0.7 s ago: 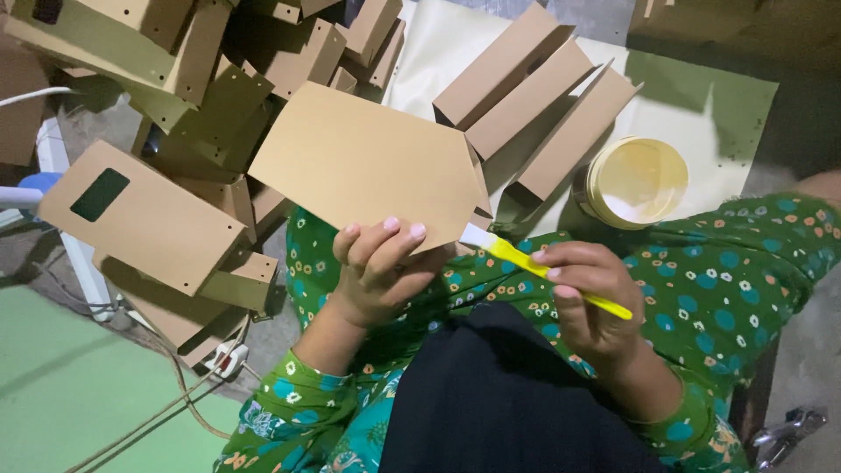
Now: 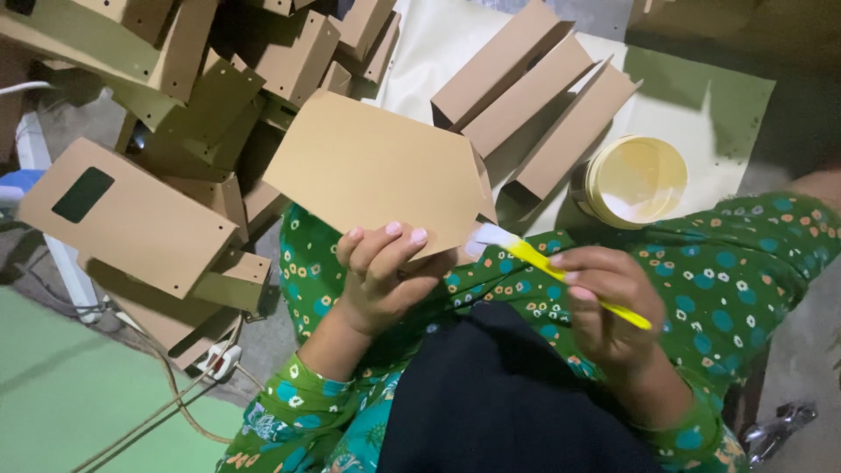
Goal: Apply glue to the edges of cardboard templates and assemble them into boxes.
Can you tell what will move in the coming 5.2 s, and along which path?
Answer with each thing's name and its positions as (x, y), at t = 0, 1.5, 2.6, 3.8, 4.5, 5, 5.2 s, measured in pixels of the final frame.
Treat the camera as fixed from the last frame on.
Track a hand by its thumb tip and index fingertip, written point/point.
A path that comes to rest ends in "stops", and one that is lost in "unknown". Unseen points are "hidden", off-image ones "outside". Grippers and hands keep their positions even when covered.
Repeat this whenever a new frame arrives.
brown cardboard box template: (378, 177) (398, 192) (397, 196) (389, 204) (385, 201) (365, 194) (375, 206)
yellow-handled glue brush: (561, 275) (570, 263) (580, 278) (597, 273) (584, 272) (710, 245) (739, 184)
left hand: (453, 250)/(439, 264) (457, 271)/(445, 283) (449, 278)/(439, 290) (450, 272)/(432, 296) (449, 276)/(439, 296) (417, 286)/(417, 284) (422, 274)/(426, 275)
right hand: (577, 290)/(567, 282) (585, 278)/(574, 268) (580, 292)/(566, 282) (626, 275)/(605, 274) (614, 281)/(594, 281) (710, 247)/(704, 243) (742, 172)/(734, 176)

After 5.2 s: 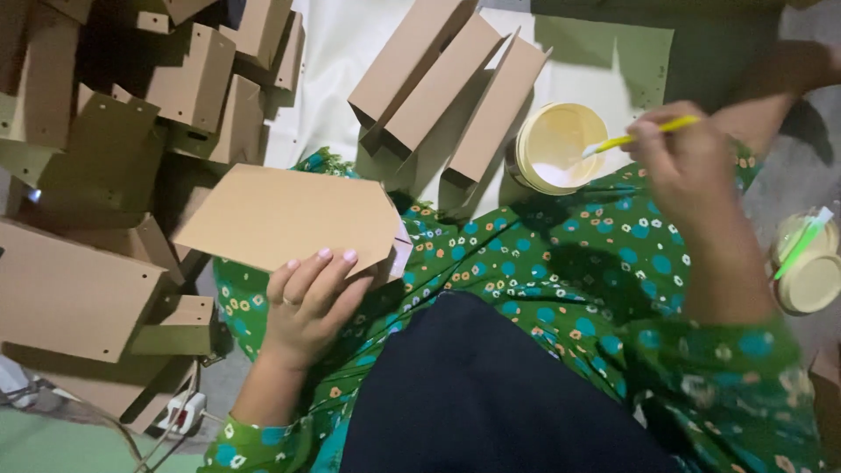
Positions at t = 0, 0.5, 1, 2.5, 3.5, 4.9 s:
brown cardboard box template: (294, 223) (288, 219) (273, 212) (267, 220) (271, 219) (343, 343)
yellow-handled glue brush: (641, 135) (573, 138) (484, 250) (435, 242) (415, 260) (475, 259)
left hand: (361, 282)/(364, 283) (351, 267)/(358, 258) (343, 260)/(348, 247) (348, 270)/(346, 260) (340, 259)/(345, 246) (323, 328)/(351, 258)
right hand: (642, 123)/(636, 128) (570, 130)/(582, 138) (504, 251)/(493, 247) (440, 237)/(431, 237) (418, 257)/(408, 256) (480, 268)/(462, 264)

